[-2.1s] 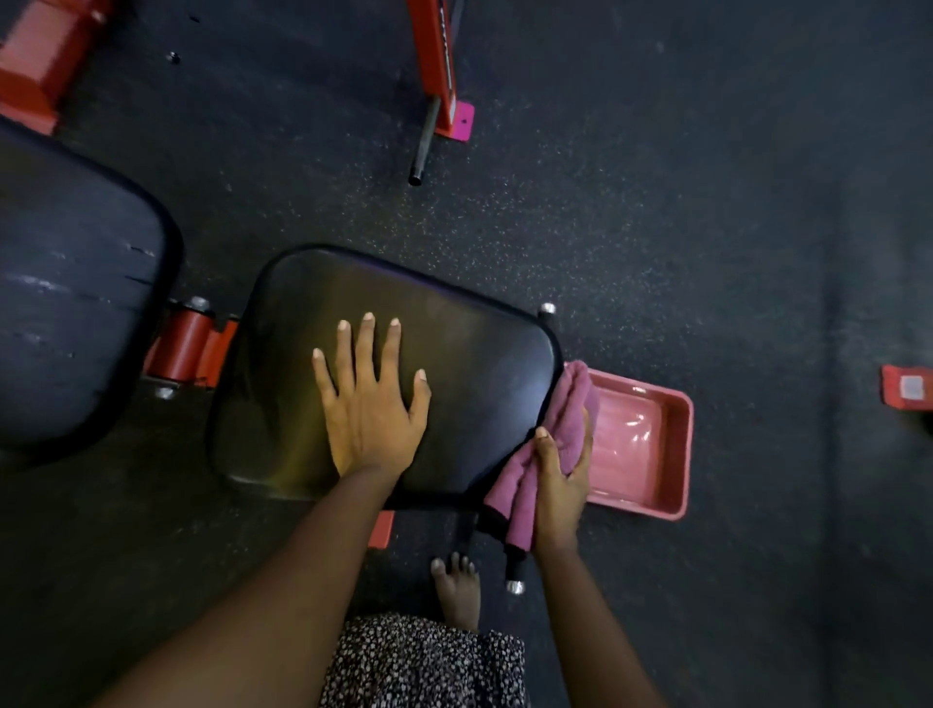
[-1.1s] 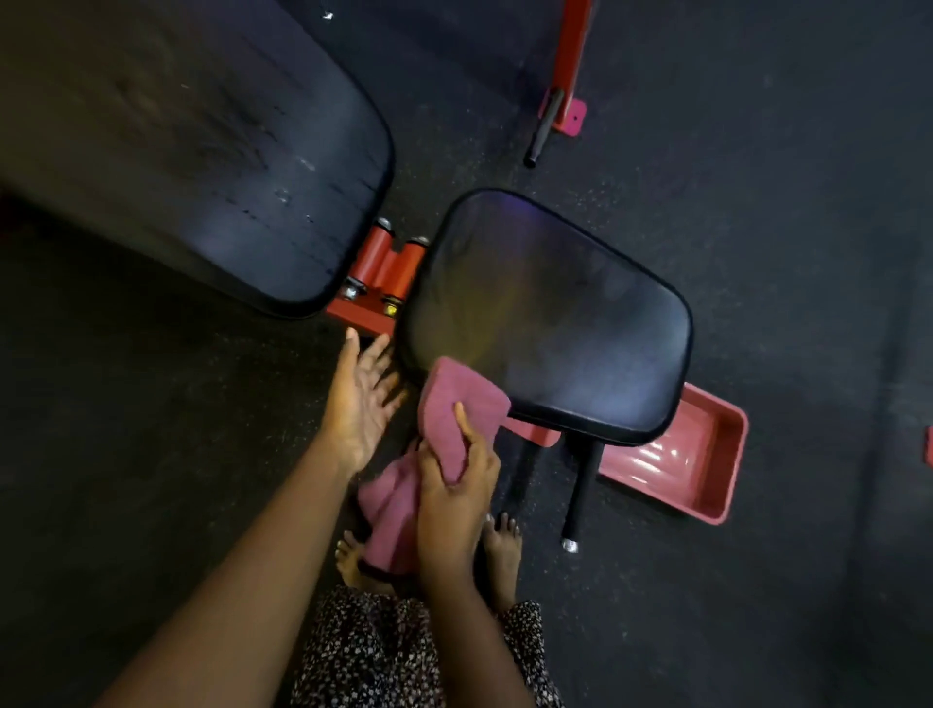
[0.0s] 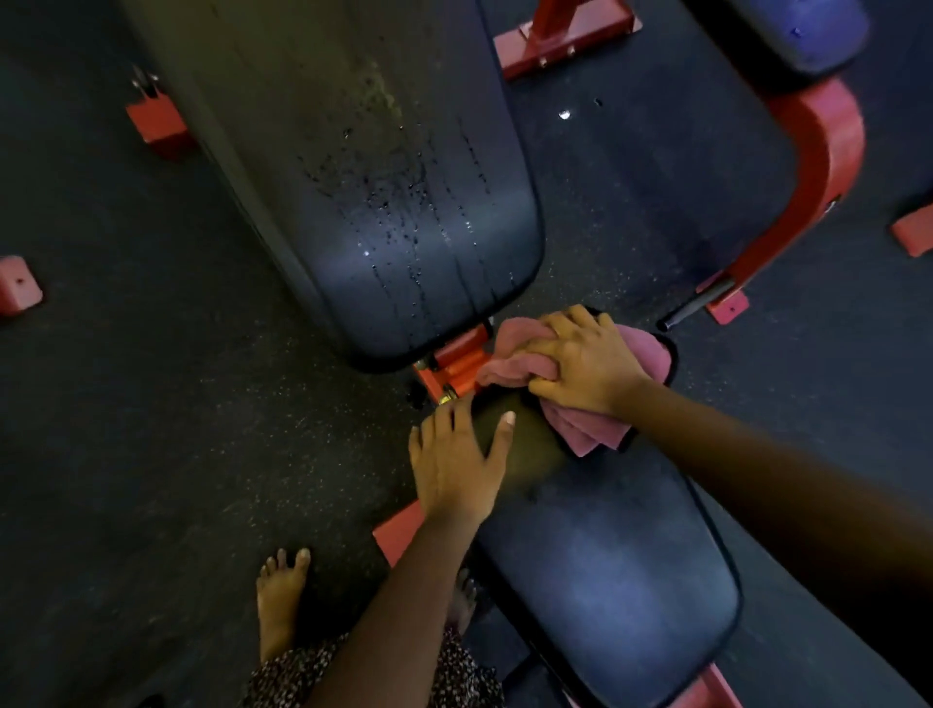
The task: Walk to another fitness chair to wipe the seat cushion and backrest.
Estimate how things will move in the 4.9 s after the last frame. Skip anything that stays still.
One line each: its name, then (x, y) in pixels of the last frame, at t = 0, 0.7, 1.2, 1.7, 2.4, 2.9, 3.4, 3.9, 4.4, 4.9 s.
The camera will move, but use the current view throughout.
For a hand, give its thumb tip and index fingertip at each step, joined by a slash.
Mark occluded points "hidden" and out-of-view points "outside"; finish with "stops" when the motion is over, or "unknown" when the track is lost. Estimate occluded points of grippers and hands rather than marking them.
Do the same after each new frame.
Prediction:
pink cleaning cloth: (580, 377) (652, 431) (746, 529) (253, 306) hidden hidden outside outside outside outside
left hand: (516, 416)/(475, 391) (584, 455)/(554, 395) (511, 511)/(484, 455) outside unknown
right hand: (528, 379)/(523, 345) (642, 424)/(650, 374) (727, 505)/(736, 408) (193, 262)/(143, 110) unknown

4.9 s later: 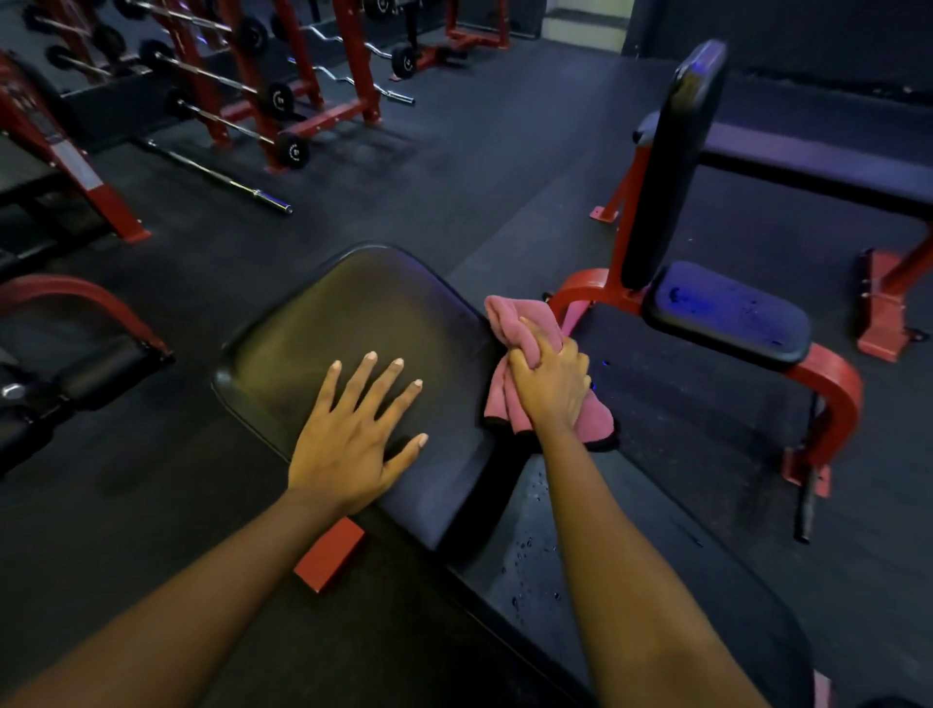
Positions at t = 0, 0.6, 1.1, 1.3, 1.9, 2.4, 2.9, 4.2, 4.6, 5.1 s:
pink cleaning cloth: (539, 368) (548, 585) (643, 472) (651, 483) (649, 686) (748, 581) outside outside outside outside
left hand: (418, 433)/(407, 385) (514, 499)/(490, 439) (508, 526)/(502, 465) (507, 527)/(500, 466) (624, 589)/(593, 533) (655, 641)/(646, 578) (657, 658)/(649, 595) outside/(734, 650) outside/(749, 655) (574, 672)/(566, 601)
right hand: (517, 352)/(530, 321) (500, 588)/(506, 527) (631, 454)/(634, 426) (637, 473)/(642, 440) (614, 677)/(622, 618) (735, 570)/(727, 529) outside/(736, 665) outside outside outside

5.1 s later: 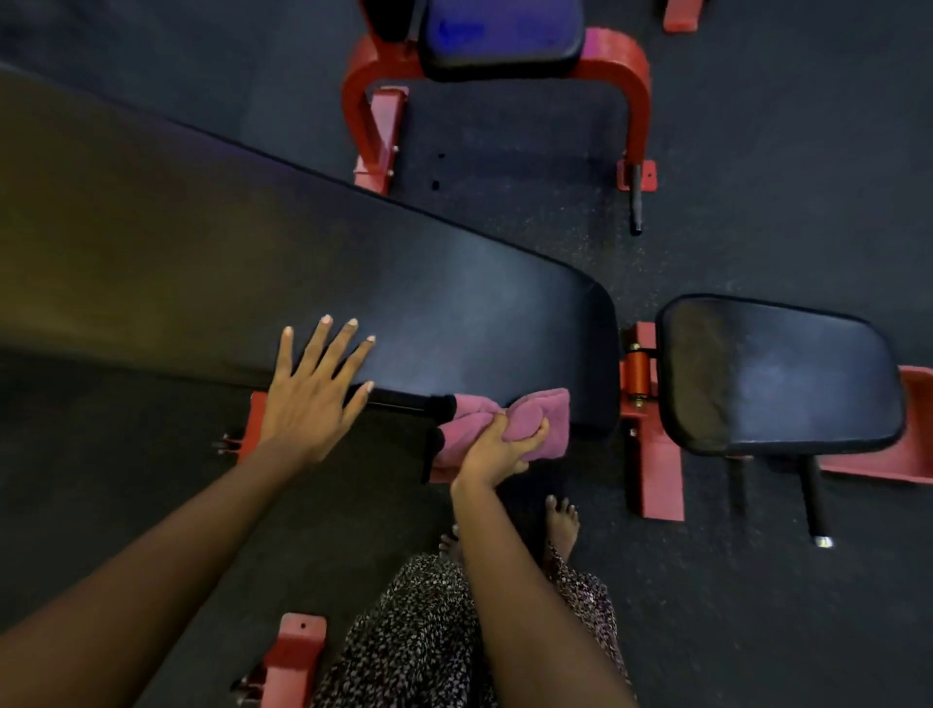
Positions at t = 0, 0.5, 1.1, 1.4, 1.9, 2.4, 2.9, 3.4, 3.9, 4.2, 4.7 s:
pink cleaning cloth: (503, 426) (391, 463) (314, 343) (158, 309) outside outside outside (78, 92) (324, 182) (443, 219) (549, 262)
left hand: (370, 382)/(361, 340) (235, 423)/(210, 399) (132, 442)/(213, 379) (113, 464)/(159, 414) outside/(8, 340) outside (52, 197)/outside (72, 196)/outside (303, 216)/(268, 195) (428, 252)/(404, 233) (500, 310)/(479, 271)
right hand: (496, 409)/(537, 415) (376, 457)/(383, 401) (363, 387)/(279, 406) (196, 366)/(140, 382) outside outside outside (53, 82)/(16, 34) (314, 174)/(288, 136) (430, 211)/(409, 183) (541, 252)/(531, 232)

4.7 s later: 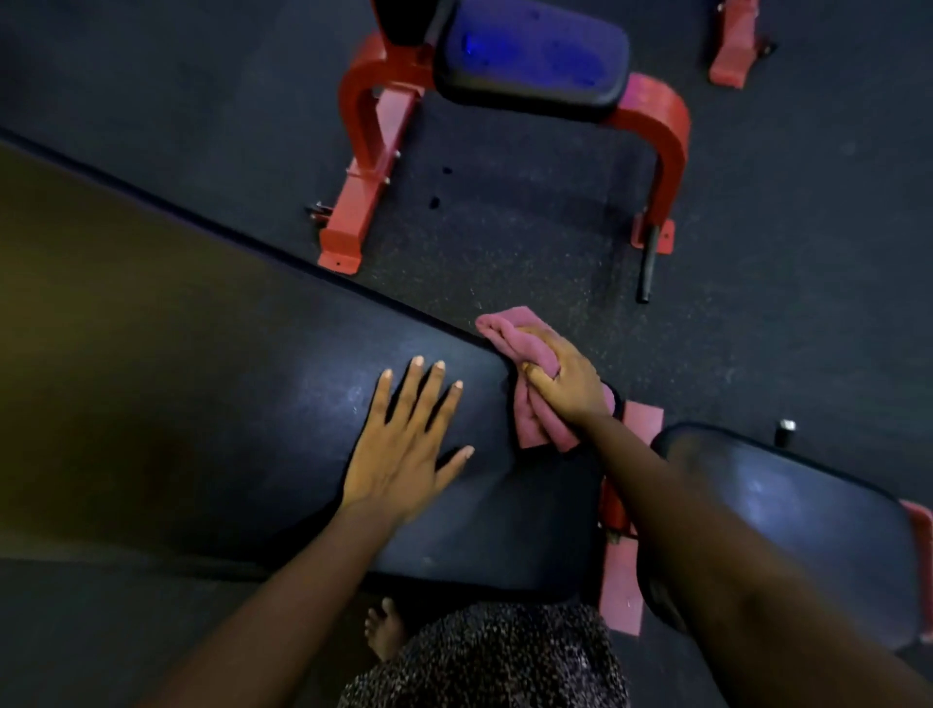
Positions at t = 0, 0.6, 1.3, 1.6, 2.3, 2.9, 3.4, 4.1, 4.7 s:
pink cleaning cloth: (536, 377) (607, 470) (648, 658) outside outside outside outside outside outside
left hand: (462, 445)/(445, 381) (509, 484)/(506, 422) (522, 524)/(519, 465) (601, 699)/(600, 639) outside outside outside outside outside
right hand: (529, 367)/(521, 331) (605, 466)/(624, 440) (645, 655)/(671, 597) outside outside outside outside outside outside

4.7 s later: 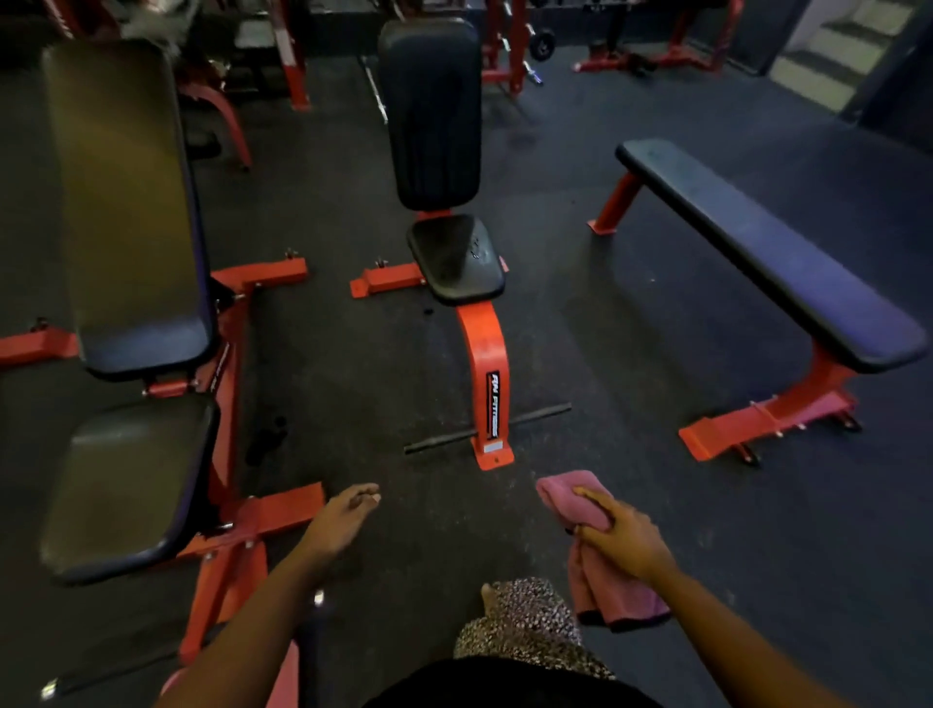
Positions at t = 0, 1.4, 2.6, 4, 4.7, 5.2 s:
pink cleaning cloth: (598, 547) (439, 220) (476, 225) (473, 260) (494, 284) (467, 287)
left hand: (376, 494)/(379, 486) (395, 231)/(391, 241) (416, 234)/(410, 244) (443, 244)/(451, 242) (464, 264)/(476, 263) (464, 268)/(477, 263)
right hand: (572, 517)/(573, 473) (428, 217)/(434, 201) (463, 224)/(472, 214) (460, 255)/(476, 251) (496, 271)/(514, 274) (466, 282)/(486, 286)

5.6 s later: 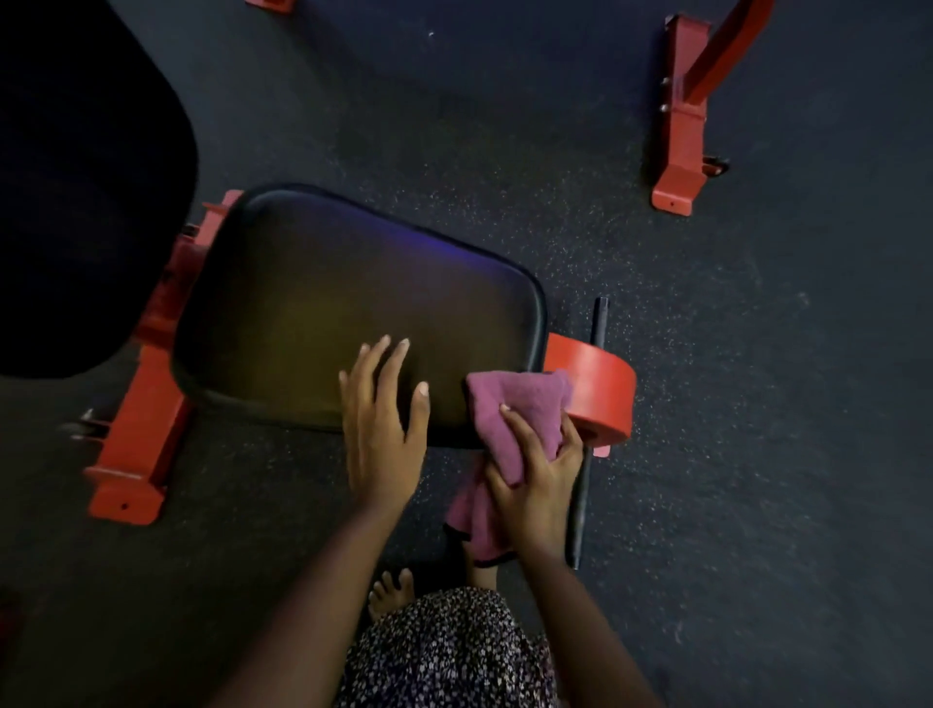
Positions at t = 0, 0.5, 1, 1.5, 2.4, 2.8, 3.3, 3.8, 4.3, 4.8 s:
pink cleaning cloth: (507, 450) (467, 426) (283, 379) (240, 334) (286, 212) (375, 211) (520, 272) (540, 389) (302, 421) outside
left hand: (415, 390)/(391, 349) (208, 441)/(288, 418) (159, 475)/(232, 435) (182, 411)/(227, 402) (365, 305)/(318, 281) (382, 311)/(335, 279) (382, 307)/(334, 277) (384, 328)/(348, 295) unknown
right hand: (490, 455)/(508, 407) (437, 467)/(390, 450) (260, 444)/(216, 417) (215, 384)/(178, 356) (255, 218)/(221, 185) (356, 210)/(335, 167) (501, 264)/(496, 221) (523, 385)/(546, 336) (253, 397)/(226, 213) unknown

